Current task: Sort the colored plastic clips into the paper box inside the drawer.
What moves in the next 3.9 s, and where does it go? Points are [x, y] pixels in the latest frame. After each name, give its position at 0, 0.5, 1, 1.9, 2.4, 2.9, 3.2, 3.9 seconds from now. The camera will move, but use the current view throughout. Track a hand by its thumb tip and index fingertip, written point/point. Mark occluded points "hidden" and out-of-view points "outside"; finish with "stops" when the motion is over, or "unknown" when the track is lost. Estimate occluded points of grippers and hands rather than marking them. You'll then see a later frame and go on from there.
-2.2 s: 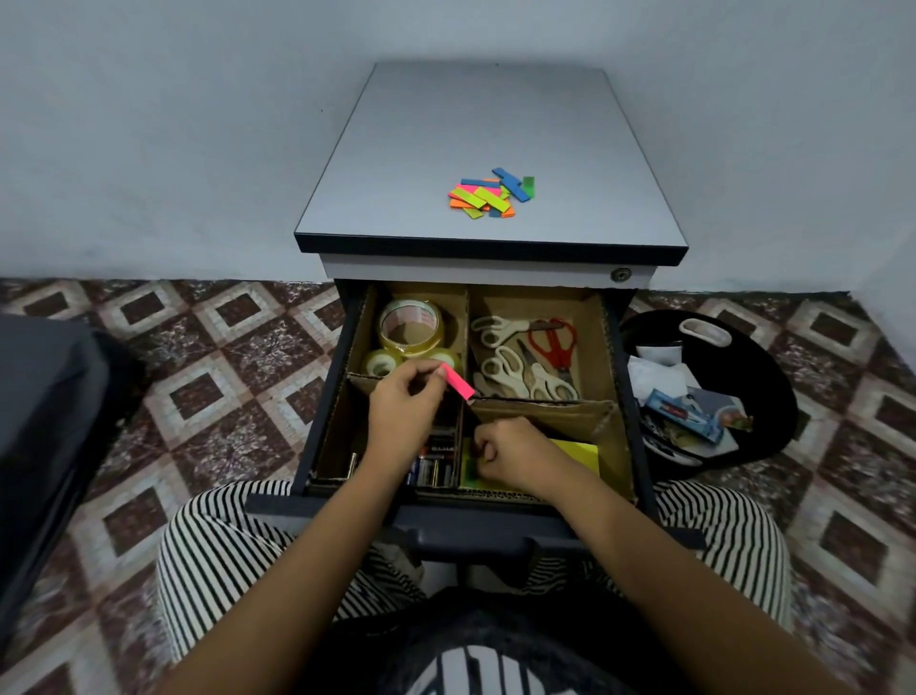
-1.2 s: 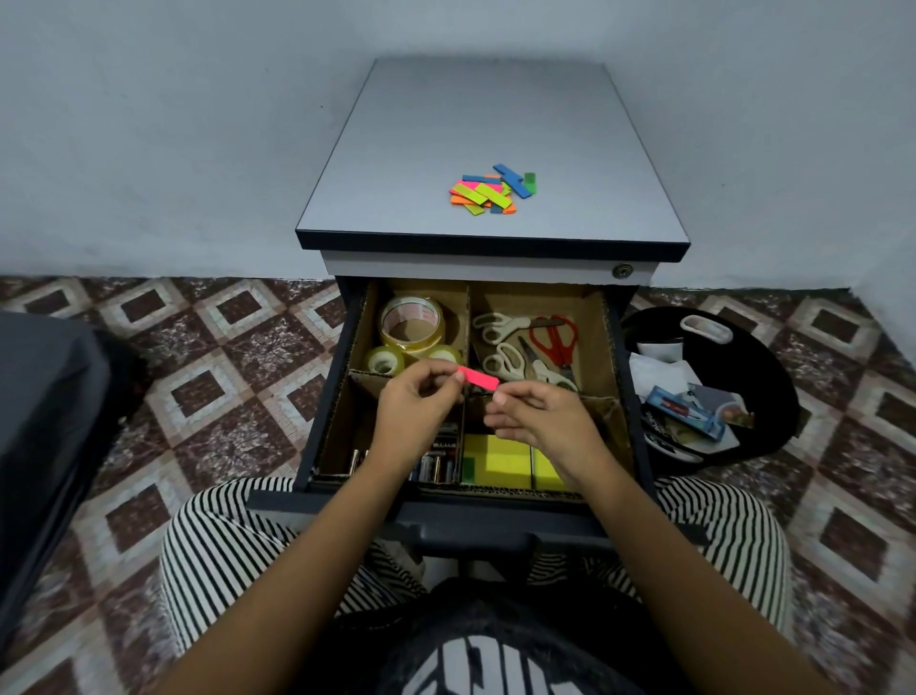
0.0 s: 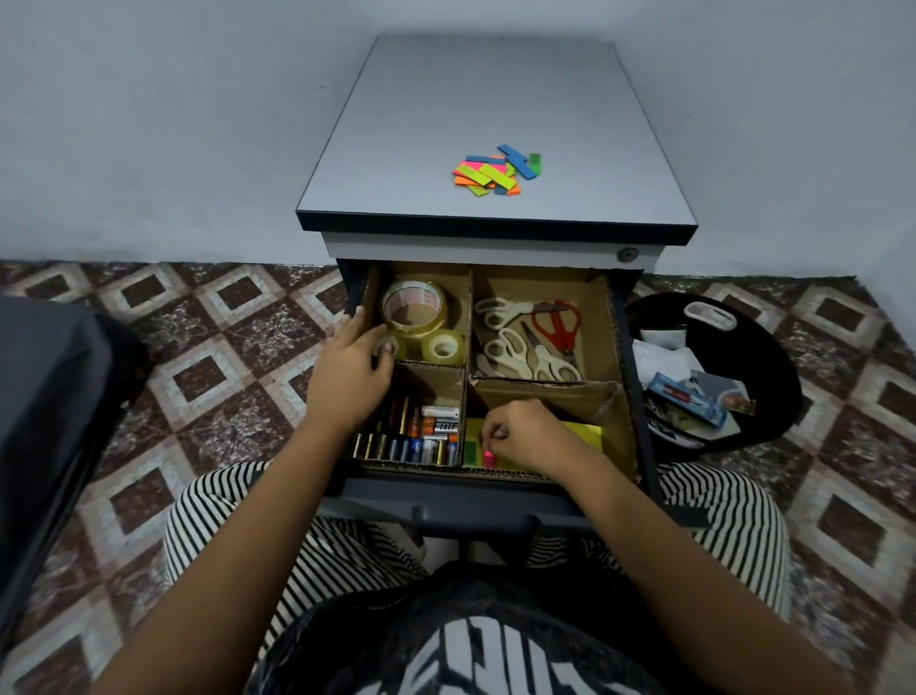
yellow plastic clip strip: [498, 176] [498, 176] [498, 176] [498, 176] [498, 176] [499, 175] [504, 173] [514, 403]
yellow plastic clip strip: [472, 175] [472, 175] [472, 175] [472, 175] [467, 174] [461, 173] [458, 173] [458, 354]
left hand: [387, 346]/[382, 325] [387, 346]/[391, 335] [387, 346]/[391, 338] [421, 283]/[422, 265] [474, 190]/[476, 168] [484, 175]/[474, 175] [472, 153]/[468, 156] [441, 339]/[452, 343]
right hand: [488, 437]/[480, 439] [491, 452]/[484, 436] [485, 453]/[482, 439] [504, 281]/[501, 274] [511, 178]/[515, 168] [512, 178]/[517, 179] [521, 173]/[520, 177] [529, 390]/[523, 391]

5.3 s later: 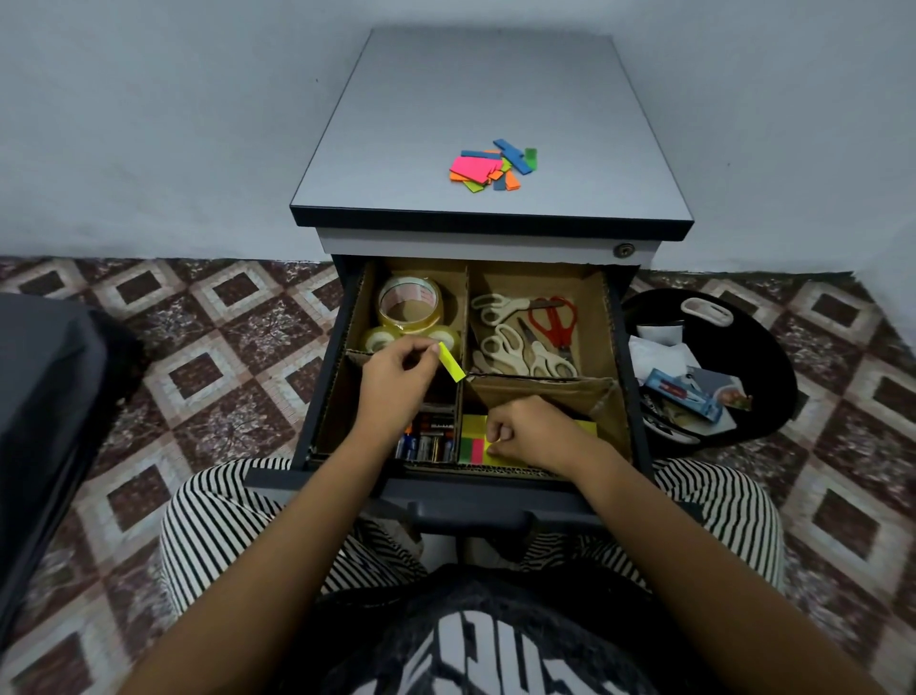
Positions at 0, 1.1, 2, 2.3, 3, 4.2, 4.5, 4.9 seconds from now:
yellow plastic clip strip: [451, 361] [453, 359] [453, 359] [454, 359] [485, 349] [500, 443] [497, 446] [496, 450]
left hand: [436, 344]/[444, 343] [435, 345]/[444, 343] [437, 343]/[446, 342] [436, 344]/[445, 342] [453, 336]/[468, 335] [389, 344]/[386, 330] stops
right hand: [489, 447]/[488, 441] [494, 432]/[489, 437] [484, 452]/[480, 437] [482, 440]/[482, 436] [501, 355]/[499, 348] [502, 435]/[494, 428] [499, 444]/[496, 433] [495, 448]/[494, 438]

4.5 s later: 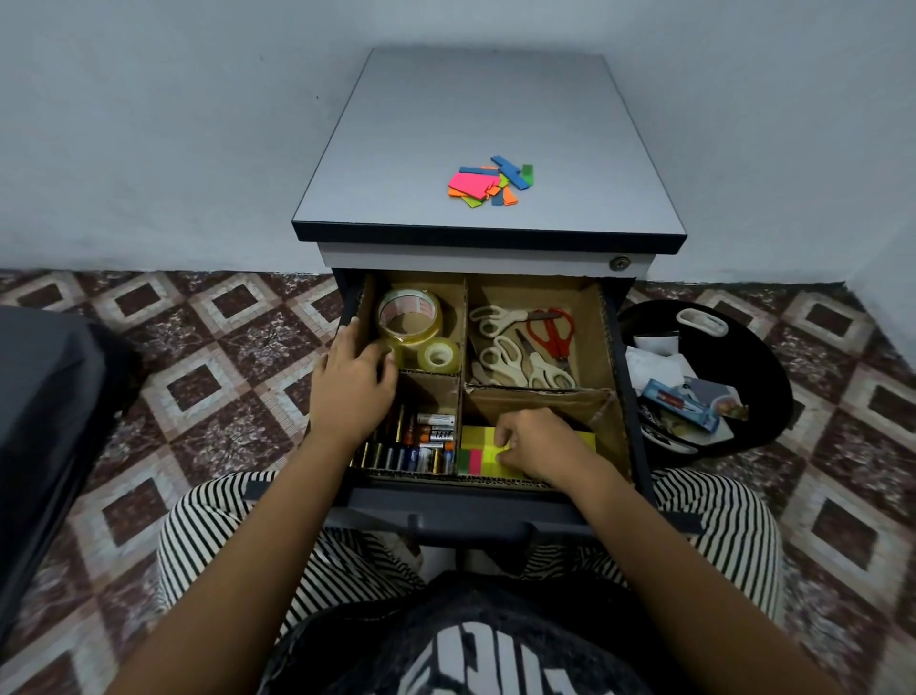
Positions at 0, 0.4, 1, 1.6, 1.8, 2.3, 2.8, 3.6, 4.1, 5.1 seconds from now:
pink plastic clip strip: [468, 188] [468, 188] [468, 188] [468, 188] hidden hidden hidden hidden hidden [459, 285]
left hand: [389, 355]/[385, 344] [388, 356]/[386, 347] [388, 353]/[385, 337] [471, 236]/[475, 220] [483, 209]/[478, 180] [470, 229]/[465, 230] [465, 230]/[462, 227] [485, 208]/[481, 207] [474, 201]/[476, 199] [450, 276]/[449, 268]
right hand: [498, 455]/[495, 444] [495, 460]/[493, 450] [488, 407]/[490, 419] [522, 210]/[515, 188] [515, 216]/[509, 184] [528, 224]/[518, 211] [529, 209]/[526, 197] [504, 209]/[504, 194] [478, 204]/[484, 193] [512, 289]/[513, 269]

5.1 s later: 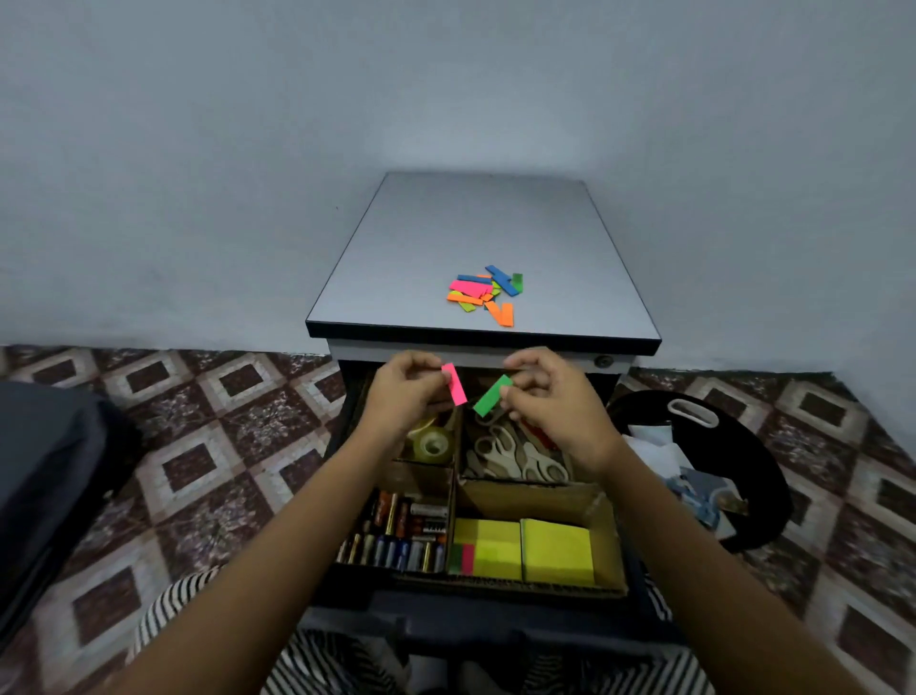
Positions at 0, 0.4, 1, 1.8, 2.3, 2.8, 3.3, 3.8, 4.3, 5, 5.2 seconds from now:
green plastic clip strip: [492, 396] [519, 554] [506, 563] stops
pink plastic clip strip: [454, 384] [468, 479] [467, 478] [467, 479] [467, 480] [471, 482] [493, 486] [521, 547] [519, 561] stops
left hand: [446, 375]/[445, 369] [457, 468]/[453, 468] [458, 467]/[453, 467] [458, 469]/[454, 467] [459, 469]/[455, 468] [462, 470]/[459, 471] [479, 481]/[476, 476] [389, 445]/[390, 440] [387, 459]/[381, 441] stops
right hand: [502, 391]/[503, 373] [523, 543]/[512, 537] [506, 547]/[499, 532] [501, 557]/[500, 552] [498, 556]/[500, 549] [492, 523]/[489, 528] [500, 499]/[498, 493] [521, 521]/[506, 527] [521, 546]/[509, 542] [510, 562]/[512, 543] [508, 565]/[509, 547]

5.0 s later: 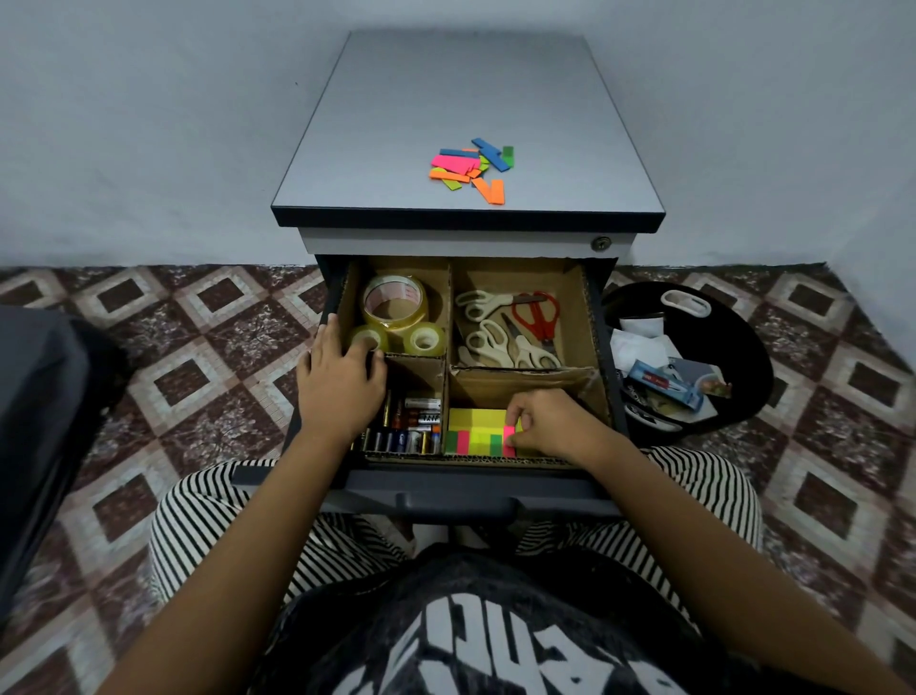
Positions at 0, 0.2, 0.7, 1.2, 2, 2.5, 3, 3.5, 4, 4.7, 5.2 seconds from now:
orange plastic clip strip: [497, 192] [497, 192] [497, 192] [497, 192] [496, 186] [504, 193] [514, 201] [497, 346] [466, 439] [455, 442] [454, 443]
orange plastic clip strip: [482, 189] [482, 189] [482, 189] [482, 189] [482, 189] [484, 190] [464, 262] [444, 337] [444, 365] stops
left hand: [376, 352]/[371, 338] [376, 351]/[372, 338] [376, 351]/[371, 338] [375, 339]/[367, 325] [479, 217]/[487, 185] [479, 223]/[490, 199] [480, 218]/[476, 221] [431, 324]/[436, 327] [429, 355]/[432, 355] stops
right hand: [503, 441]/[505, 426] [502, 444]/[502, 429] [501, 435]/[502, 424] [506, 390]/[501, 393] [501, 214]/[494, 187] [507, 208]/[505, 198] [522, 205]/[519, 197] [511, 327]/[497, 322] [467, 424]/[461, 422] [467, 429]/[465, 426] [464, 435]/[467, 436]

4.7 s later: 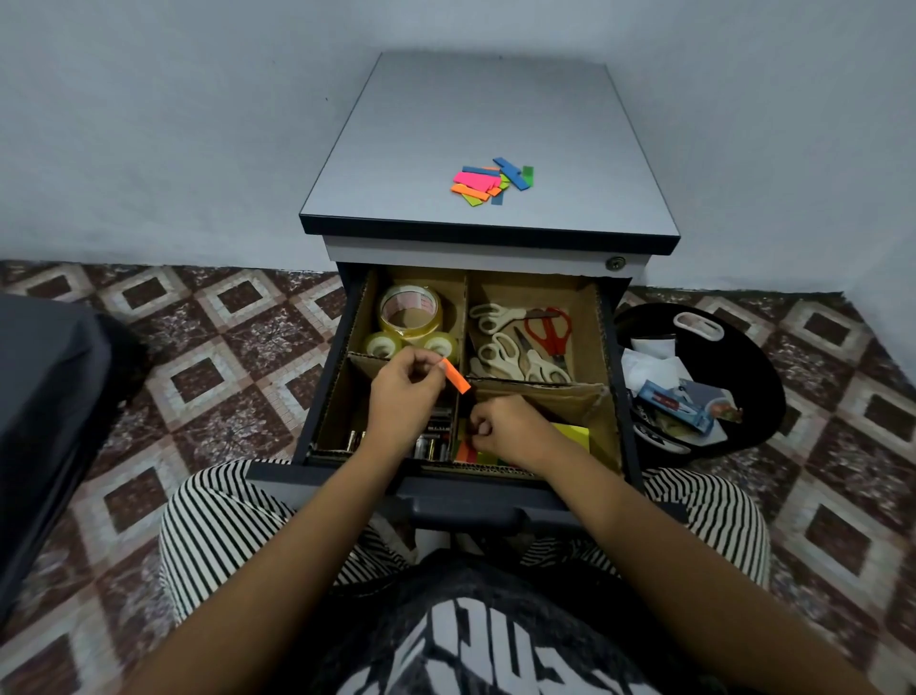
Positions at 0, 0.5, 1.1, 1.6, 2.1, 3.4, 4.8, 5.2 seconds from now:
orange plastic clip strip: [455, 375] [456, 376] [471, 374] [468, 403] [475, 448] [471, 453] stops
left hand: [441, 365]/[446, 363] [442, 366]/[445, 364] [452, 367]/[454, 364] [388, 329]/[395, 323] [380, 355]/[380, 347] [379, 356]/[380, 349] [461, 215]/[469, 195] [462, 203]/[466, 185]
right hand: [475, 439]/[474, 436] [472, 445]/[476, 445] [485, 384]/[477, 380] [483, 392]/[477, 392] [474, 425]/[463, 426] [470, 451]/[474, 438] [507, 212]/[500, 206] [500, 211]/[495, 196]

